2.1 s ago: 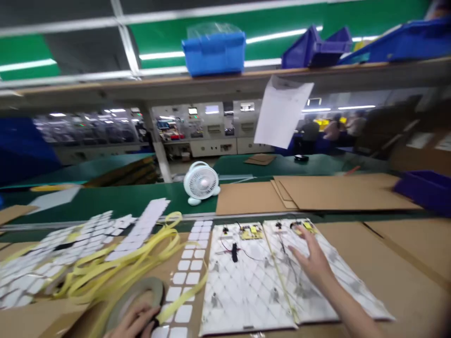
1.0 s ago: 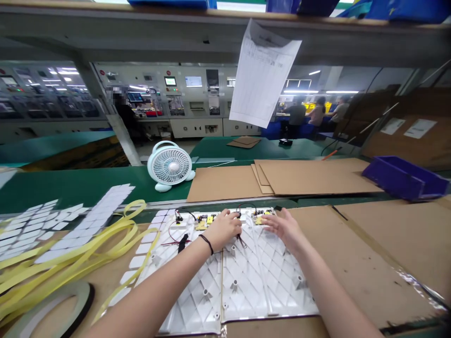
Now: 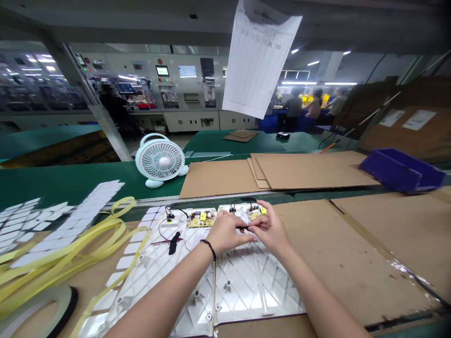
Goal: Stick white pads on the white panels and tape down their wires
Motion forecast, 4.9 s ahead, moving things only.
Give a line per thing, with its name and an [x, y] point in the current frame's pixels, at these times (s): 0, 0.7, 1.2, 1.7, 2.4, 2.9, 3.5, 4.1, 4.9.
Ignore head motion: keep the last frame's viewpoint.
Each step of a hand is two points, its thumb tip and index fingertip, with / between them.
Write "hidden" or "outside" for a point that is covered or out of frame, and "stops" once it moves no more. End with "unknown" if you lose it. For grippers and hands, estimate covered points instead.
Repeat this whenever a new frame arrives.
short piece of black tape: [249, 200] [258, 205] [267, 196] [262, 212] [255, 239] [245, 233] stops
left hand: [258, 238]/[250, 232] [251, 228]/[253, 229] [246, 223]/[248, 228] [245, 232]/[246, 235] [238, 229]/[245, 230] [238, 230]/[245, 227] [238, 229]/[244, 224] [240, 242]/[246, 234] [242, 243]/[246, 235]
right hand: [251, 227]/[258, 202] [252, 224]/[263, 206] [266, 214]/[279, 195] unknown

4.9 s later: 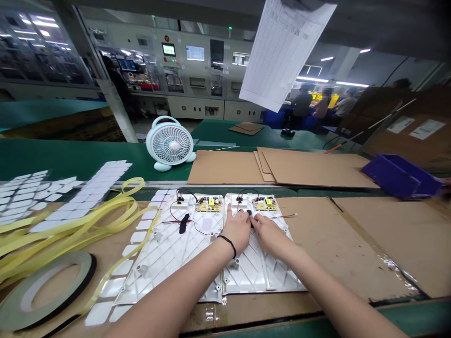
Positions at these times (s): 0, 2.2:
white wired panel with yellow back: [264, 244] [221, 271]
left hand: [248, 227]/[252, 221] [141, 315]/[165, 283]
right hand: [260, 230]/[249, 221] [317, 229]/[425, 117]

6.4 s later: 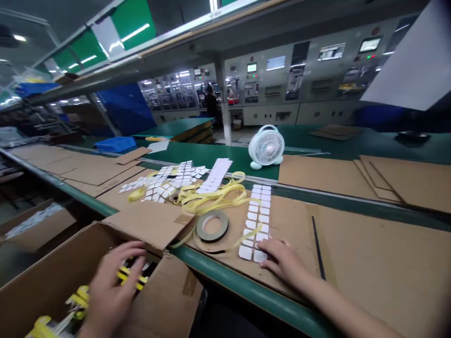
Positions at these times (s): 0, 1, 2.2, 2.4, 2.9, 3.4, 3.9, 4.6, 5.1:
clear strip of white pads: [257, 222] [345, 270] [334, 249] [335, 250] [324, 249] [315, 247] [321, 247] [326, 250] [318, 250]
white adhesive pad: hidden hidden hidden hidden [325, 217] [329, 224] [334, 197] [331, 196] [326, 201]
left hand: [140, 263]/[144, 255] [333, 248]/[322, 239] [325, 221]/[308, 214] [328, 223]/[311, 214] [313, 216]/[307, 211] [313, 218]/[308, 212] [312, 222]/[312, 218] [323, 221]/[321, 221] [323, 229]/[317, 219]
right hand: [262, 263]/[257, 248] [374, 306]/[345, 290] [323, 225]/[328, 233] [325, 224]/[329, 233] [332, 219]/[332, 227] [328, 221]/[323, 219] [330, 220]/[338, 204] [329, 221]/[336, 207] [321, 223]/[331, 208]

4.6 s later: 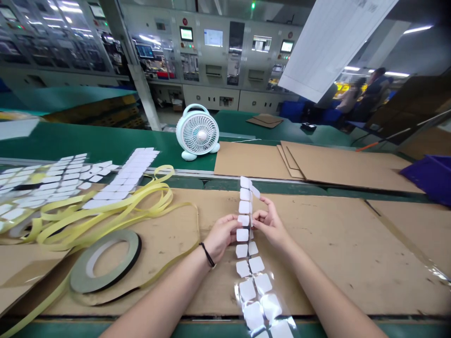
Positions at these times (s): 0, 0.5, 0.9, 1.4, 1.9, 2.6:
clear strip of white pads: [250, 255] [244, 257] [240, 258] [242, 259] [235, 254] [236, 247]
white adhesive pad: [255, 192] [251, 197] [252, 197] [270, 185] [258, 192] [248, 200]
left hand: [247, 223]/[247, 221] [248, 229]/[244, 218] [247, 225]/[242, 214] [235, 215]/[238, 213] [225, 206]/[228, 208] [220, 204]/[220, 200]
right hand: [253, 220]/[260, 200] [246, 225]/[256, 203] [248, 224]/[259, 204] [258, 215]/[271, 193] [254, 223]/[260, 198] [246, 230]/[253, 206]

